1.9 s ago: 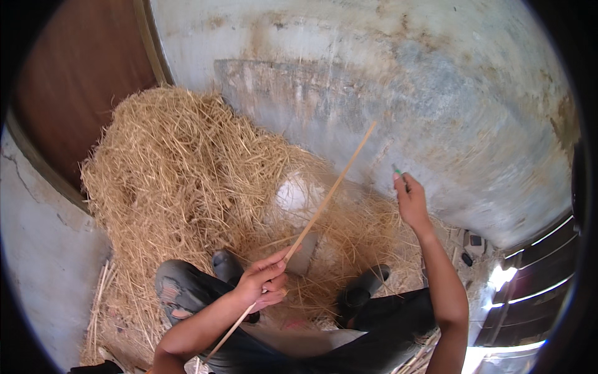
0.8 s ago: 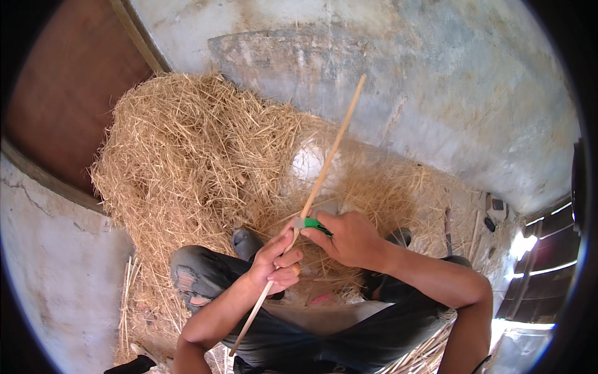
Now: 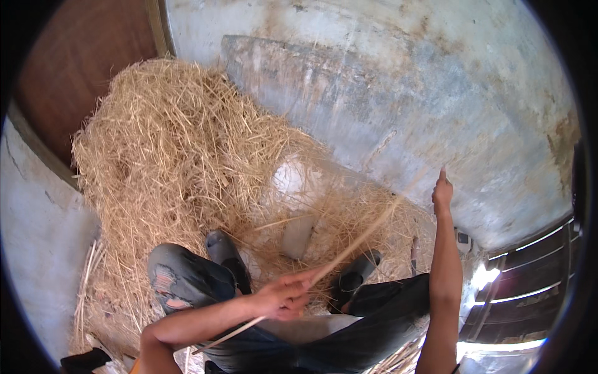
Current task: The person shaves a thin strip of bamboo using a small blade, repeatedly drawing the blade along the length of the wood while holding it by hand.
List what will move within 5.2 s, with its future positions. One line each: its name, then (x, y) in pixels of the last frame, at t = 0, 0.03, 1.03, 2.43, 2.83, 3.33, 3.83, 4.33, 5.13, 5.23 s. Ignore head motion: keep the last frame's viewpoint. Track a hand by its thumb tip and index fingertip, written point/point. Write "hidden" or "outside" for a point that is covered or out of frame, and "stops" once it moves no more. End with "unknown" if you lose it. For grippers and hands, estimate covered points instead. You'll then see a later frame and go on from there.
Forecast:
thin bamboo strip: (322, 272) (315, 270) (298, 238) (305, 233) (305, 228) (303, 235) (326, 271) (310, 235) (307, 228) (303, 224)
green utility knife: (443, 176) (442, 176) (314, 246) (390, 173) (320, 238) (329, 215) (439, 179) (384, 176) (314, 245) (311, 242)
left hand: (305, 282)/(321, 268) (303, 279)/(319, 266) (291, 245)/(299, 230) (294, 254)/(306, 233) (293, 248)/(304, 229) (294, 252)/(304, 234) (310, 284)/(328, 268) (292, 255)/(308, 248) (296, 246)/(309, 236) (292, 244)/(305, 235)
right hand: (438, 168)/(431, 180) (441, 169)/(432, 183) (307, 252)/(317, 253) (383, 172)/(381, 179) (313, 245)/(320, 241) (322, 219)/(328, 223) (437, 172)/(430, 181) (379, 174)/(377, 184) (310, 251)/(310, 245) (305, 249)/(308, 243)

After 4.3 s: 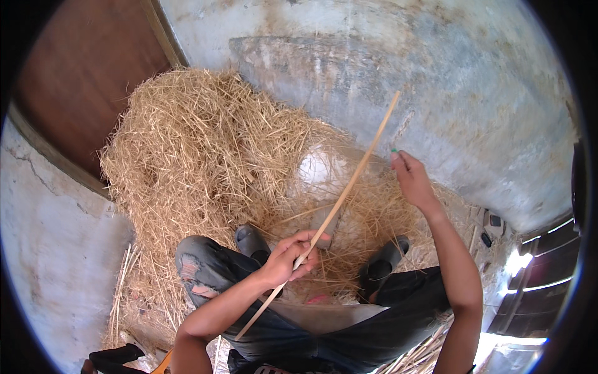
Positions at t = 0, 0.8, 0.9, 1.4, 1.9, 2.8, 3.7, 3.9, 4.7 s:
thin bamboo strip: (326, 223) (324, 215) (320, 212) (325, 248) (320, 235) (336, 208) (307, 243) (323, 253) (323, 234)
green utility knife: (401, 158) (330, 232) (327, 229) (405, 159) (470, 164) (358, 218) (389, 149) (445, 142) (389, 172)
left hand: (308, 243)/(326, 236) (312, 234)/(327, 224) (308, 232)/(323, 223) (321, 255)/(333, 245) (312, 253)/(323, 238) (329, 231)/(334, 211) (306, 259)/(313, 238) (306, 278)/(316, 256) (307, 262)/(318, 245)
right hand: (395, 156)/(396, 168) (324, 238)/(327, 233) (320, 236)/(326, 230) (400, 153)/(401, 165) (469, 158)/(466, 172) (351, 222)/(358, 224) (383, 143)/(384, 145) (444, 134)/(440, 150) (383, 168)/(384, 177)

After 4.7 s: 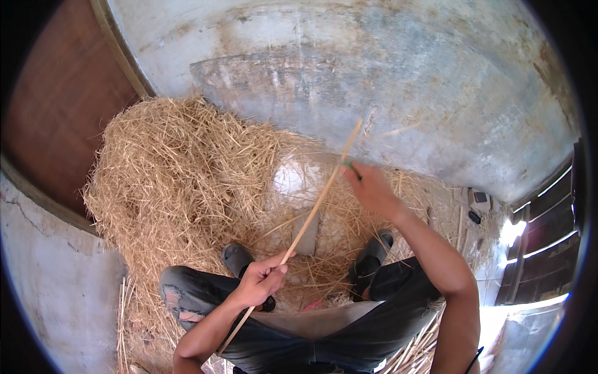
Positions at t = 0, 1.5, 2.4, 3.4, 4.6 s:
thin bamboo strip: (296, 241) (301, 241) (287, 232) (294, 225) (302, 251)
green utility knife: (353, 170) (353, 187) (307, 220) (346, 186) (439, 148)
left hand: (285, 270)/(294, 252) (285, 260)/(305, 255) (283, 248)/(292, 230) (285, 249)/(295, 231) (288, 281)/(296, 257)
right hand: (345, 168)/(349, 176) (329, 186)/(335, 194) (300, 224)/(311, 224) (337, 187)/(345, 192) (437, 139)/(437, 155)

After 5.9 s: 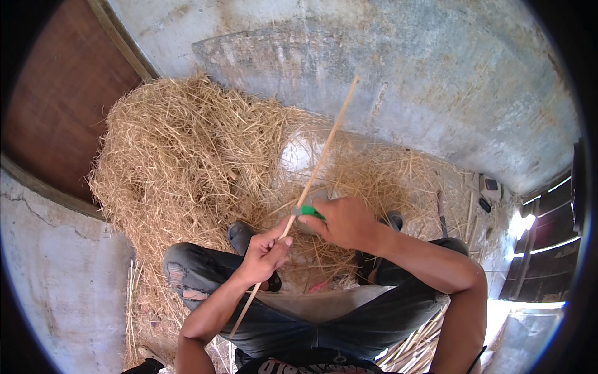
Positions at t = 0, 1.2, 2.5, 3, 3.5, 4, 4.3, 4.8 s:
thin bamboo strip: (298, 207) (302, 248) (285, 246) (286, 247) (290, 264) (282, 246) (289, 259) (287, 251)
green utility knife: (311, 212) (367, 164) (321, 208) (336, 186) (404, 123) (310, 224) (390, 131) (340, 179)
left hand: (289, 242)/(291, 214) (305, 252)/(314, 228) (291, 249)/(295, 223) (290, 251)/(295, 225) (295, 266)/(306, 242) (283, 243)/(296, 224) (291, 257)/(305, 237) (291, 246)/(305, 228)
right hand: (310, 217)/(320, 212) (345, 161)/(346, 171) (315, 215)/(333, 215) (329, 191)/(339, 193) (397, 118)/(401, 137) (305, 233)/(320, 228) (383, 131)/(384, 142) (319, 182)/(322, 193)

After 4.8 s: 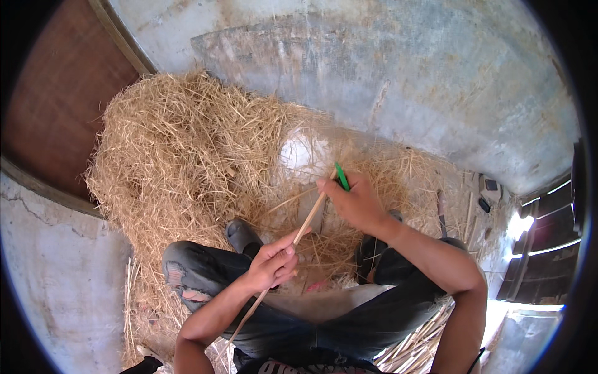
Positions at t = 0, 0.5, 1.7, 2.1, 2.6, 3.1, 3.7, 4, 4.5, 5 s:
thin bamboo strip: (288, 252) (319, 228) (309, 211) (320, 236) (329, 210) (320, 202) (308, 204) (306, 222) (332, 217) (324, 203)
green utility knife: (343, 180) (390, 150) (316, 222) (426, 119) (417, 125) (343, 186) (314, 222) (376, 141) (423, 124) (356, 173)
left hand: (292, 248)/(307, 229) (303, 261)/(315, 241) (289, 249)/(296, 226) (291, 270)/(299, 247) (294, 258)/(307, 239) (293, 247)/(306, 229) (287, 248)/(294, 226) (285, 260)/(293, 238) (297, 263)/(308, 240) (293, 247)/(311, 236)
right hand: (322, 183)/(324, 193) (367, 141)/(371, 155) (312, 224)/(329, 225) (417, 117)/(415, 135) (407, 110)/(398, 124) (327, 192)/(338, 194) (313, 222)/(321, 216) (371, 141)/(372, 151) (412, 112)/(402, 125) (331, 182)/(340, 190)

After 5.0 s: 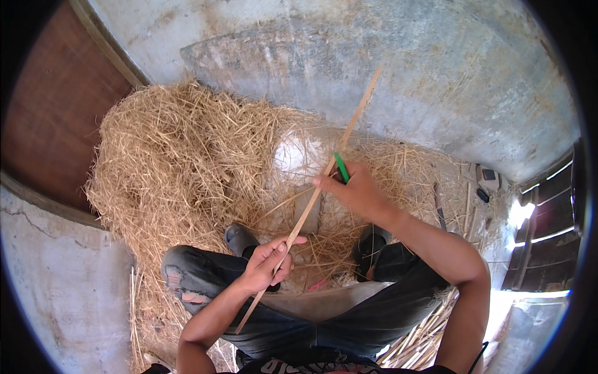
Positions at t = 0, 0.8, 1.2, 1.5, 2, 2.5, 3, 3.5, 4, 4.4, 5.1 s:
thin bamboo strip: (312, 201) (290, 206) (294, 206) (293, 218) (298, 204) (292, 213) (307, 216) (310, 211) (292, 207) (291, 211) (310, 212)
green utility knife: (342, 170) (314, 182) (298, 226) (357, 134) (403, 115) (325, 180) (346, 160) (368, 140) (309, 205) (298, 223) (424, 119)
left hand: (284, 246)/(302, 235) (274, 242)/(286, 221) (276, 243)/(286, 221) (275, 255)/(287, 233) (277, 248)/(290, 224) (277, 246)/(290, 225) (283, 258)/(297, 237) (290, 255)/(298, 228) (286, 246)/(288, 217) (283, 249)/(284, 221) (283, 261)/(294, 235)
right hand: (317, 181)/(327, 187) (314, 187)/(325, 190) (296, 237)/(303, 226) (359, 137)/(359, 138) (399, 111)/(400, 129) (320, 181)/(326, 182) (431, 103)/(424, 119) (347, 138)/(350, 150) (306, 207)/(320, 207) (295, 231)/(309, 225) (425, 95)/(413, 111)

